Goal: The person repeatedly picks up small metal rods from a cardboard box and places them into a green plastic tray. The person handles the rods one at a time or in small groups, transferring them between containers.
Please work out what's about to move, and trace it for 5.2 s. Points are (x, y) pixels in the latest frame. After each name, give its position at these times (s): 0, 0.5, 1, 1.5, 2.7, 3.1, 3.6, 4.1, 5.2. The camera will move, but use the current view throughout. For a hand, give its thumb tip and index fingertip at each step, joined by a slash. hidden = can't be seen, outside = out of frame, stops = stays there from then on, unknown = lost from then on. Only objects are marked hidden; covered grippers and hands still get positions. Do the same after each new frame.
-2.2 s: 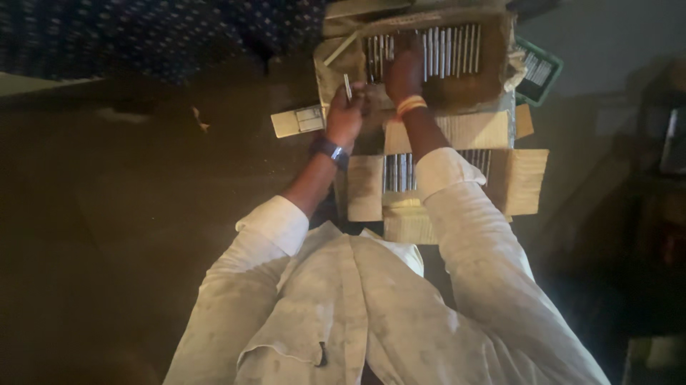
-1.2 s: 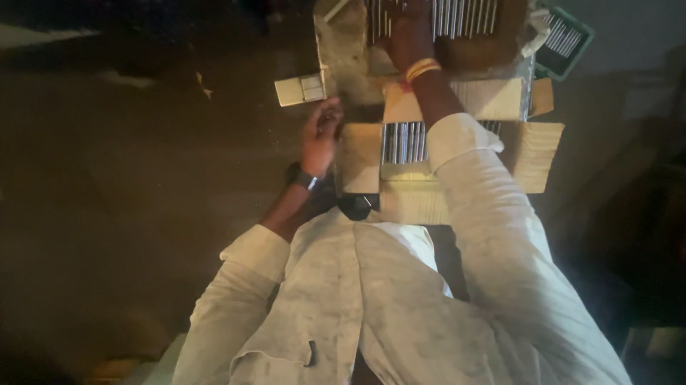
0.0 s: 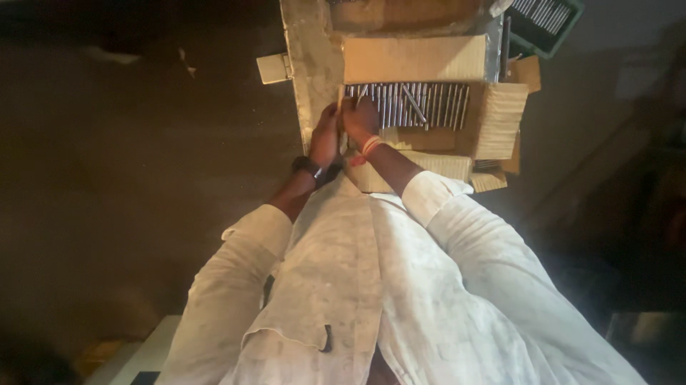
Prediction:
open cardboard box with flaps: (409, 118) (416, 117) (415, 94) (413, 100) (430, 113) stops
bunch of metal rods: hidden hidden hidden (358, 88) (334, 89) (331, 79) (275, 105) (286, 103) (292, 42)
left hand: (334, 109)/(340, 101) (332, 110)/(339, 104) (345, 88)/(351, 84) (344, 107)/(340, 95) (336, 69)/(344, 72) (338, 69)/(340, 67) (282, 92)/(282, 88) (293, 90)/(294, 90) (300, 29)/(303, 28)
right hand: (344, 97)/(357, 104) (348, 104)/(359, 106) (358, 83)/(360, 96) (345, 100)/(353, 107) (352, 86)/(357, 66) outside (360, 30)/(365, 16) outside outside

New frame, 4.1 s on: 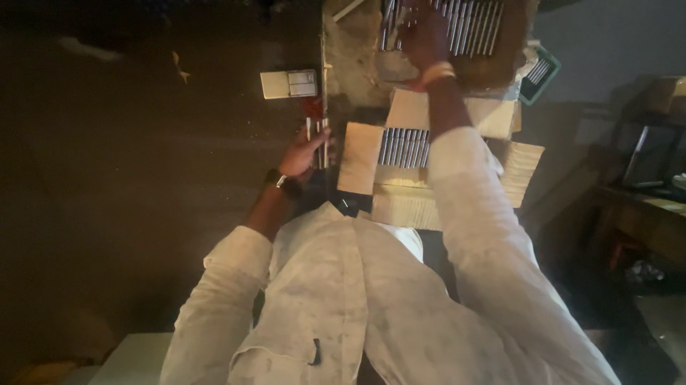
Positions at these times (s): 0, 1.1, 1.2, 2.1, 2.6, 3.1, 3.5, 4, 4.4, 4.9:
bunch of metal rods: (318, 141) (334, 89) (338, 86) (339, 101) (384, 74) (389, 86) (415, 78) (394, 98) hidden hidden
left hand: (327, 131)/(327, 130) (344, 79)/(345, 78) (349, 79)/(351, 77) (346, 90)/(348, 83) (395, 73)/(397, 62) (399, 74)/(402, 65) (420, 87)/(426, 74) (401, 87)/(405, 81) (433, 81)/(433, 66) (370, 138)/(376, 131)
right hand: (404, 33)/(408, 15) (382, 22)/(380, 12) (384, 40)/(382, 26) (389, 34)/(387, 21) (411, 80)/(405, 71) (446, 20)/outside (424, 89)/(424, 74) (465, 41)/(475, 15) (439, 75)/(435, 61) (464, 65)/(470, 51)

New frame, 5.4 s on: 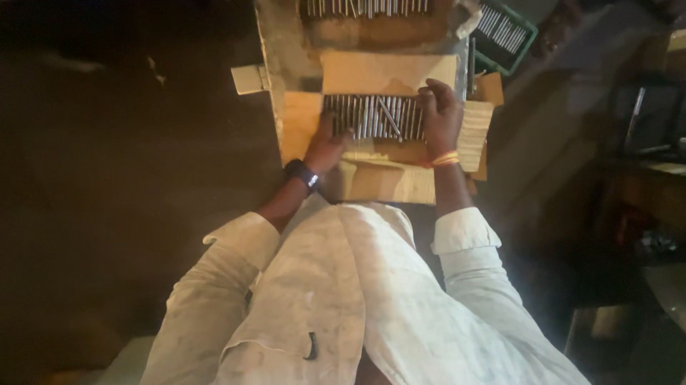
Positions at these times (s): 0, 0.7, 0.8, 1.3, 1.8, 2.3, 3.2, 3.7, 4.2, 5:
open cardboard box with flaps: (386, 126) (445, 159) stops
bunch of metal rods: hidden hidden hidden hidden (373, 126) (362, 132) (348, 104) (396, 48) (376, 66) (358, 59)
left hand: (350, 130)/(336, 110) (365, 150)/(338, 121) (367, 145)/(345, 119) (360, 140)/(350, 116) (370, 135)/(367, 117) (363, 115)/(372, 117) (353, 94)/(358, 90) (405, 57)/(400, 48) (388, 65)/(382, 62) (374, 56)/(374, 44)
right hand: (427, 95)/(428, 83) (379, 146)/(408, 124) (376, 147)/(404, 127) (368, 143)/(385, 127) (371, 131)/(380, 129) (358, 140)/(370, 120) (424, 17)/outside (416, 64)/(409, 61) (411, 57)/(409, 46) (431, 43)/(440, 36)

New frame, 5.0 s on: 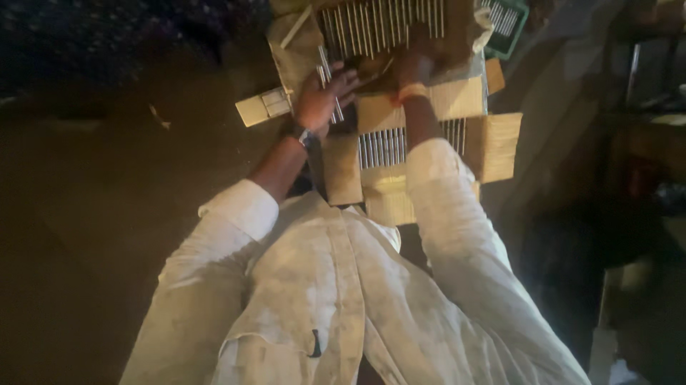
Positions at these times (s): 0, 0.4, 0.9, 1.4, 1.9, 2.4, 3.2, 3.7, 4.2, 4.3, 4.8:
bunch of metal rods: (329, 83) (328, 85) (331, 88) (360, 105) (347, 91) (366, 79) (350, 97) (341, 95) (317, 92) (313, 97) (309, 75)
left hand: (342, 80)/(342, 68) (339, 76)/(341, 64) (339, 78)/(342, 75) (363, 89)/(369, 91) (350, 90)/(351, 86) (371, 78)/(374, 70) (351, 79)/(352, 79) (340, 84)/(347, 79) (309, 79)/(316, 72) (304, 79)/(310, 72) (313, 77)/(317, 67)
right hand: (400, 58)/(408, 51) (404, 39)/(409, 32) (397, 52)/(398, 44) (368, 96)/(368, 94) (425, 54)/(425, 47) (386, 81)/(388, 68) (380, 73)/(396, 64) (413, 48)/(379, 59) (396, 51)/(356, 53) (393, 51)/(354, 49) (347, 78)/(330, 75)

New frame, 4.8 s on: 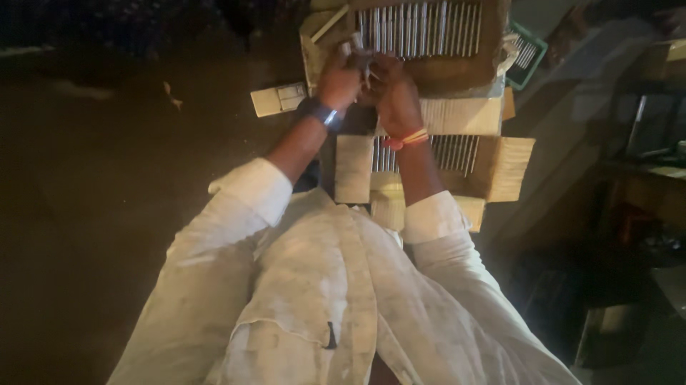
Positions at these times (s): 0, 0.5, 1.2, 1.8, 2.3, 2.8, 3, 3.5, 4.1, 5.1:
bunch of metal rods: (357, 56) (347, 79) hidden hidden hidden hidden hidden hidden hidden hidden
bunch of metal rods: hidden hidden hidden hidden hidden hidden (386, 157) (395, 151) (331, 111) (348, 76)
left hand: (361, 58)/(366, 50) (353, 59)/(356, 52) (305, 109)/(309, 97) (384, 175)/(377, 151) (379, 163)/(379, 152) (373, 152)/(383, 156) (383, 155)/(380, 153) (399, 137)/(410, 142) (339, 96)/(344, 102) (363, 67)/(366, 69)
right hand: (395, 64)/(376, 59) (380, 58)/(383, 39) (378, 48)/(374, 26) (391, 153)/(406, 137) (370, 152)/(389, 133) (369, 155)/(377, 146) (383, 162)/(391, 152) (400, 159)/(407, 136) (394, 68)/(395, 49) (402, 43)/(413, 26)

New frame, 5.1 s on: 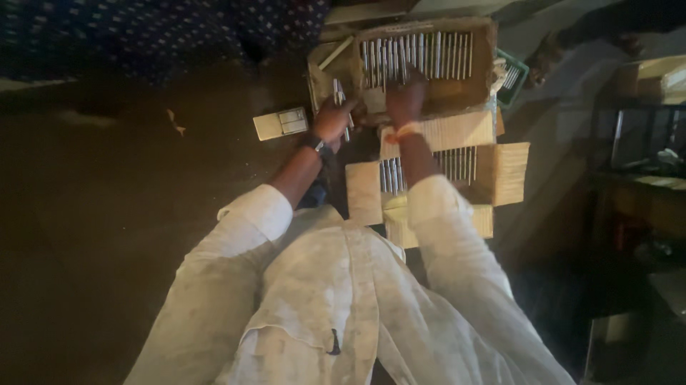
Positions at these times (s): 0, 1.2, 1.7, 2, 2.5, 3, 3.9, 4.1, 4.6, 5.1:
bunch of metal rods: (342, 105) (371, 108) (387, 92) (387, 97) (389, 83) (376, 103) hidden hidden hidden hidden
left hand: (356, 97)/(359, 99) (379, 106)/(379, 99) (392, 101)/(384, 95) (396, 98)/(389, 89) (395, 90)/(391, 82) (386, 95)/(388, 85) (406, 119)/(404, 103) (395, 130)/(395, 114) (219, 152)/(216, 145) (226, 165)/(225, 161)
right hand: (392, 76)/(401, 61) (407, 79)/(412, 61) (401, 112)/(397, 99) (418, 80)/(423, 63) (401, 114)/(404, 98) (417, 98)/(419, 85) (407, 116)/(406, 102) (408, 98)/(411, 85) (438, 144)/(443, 131) (370, 181)/(381, 173)

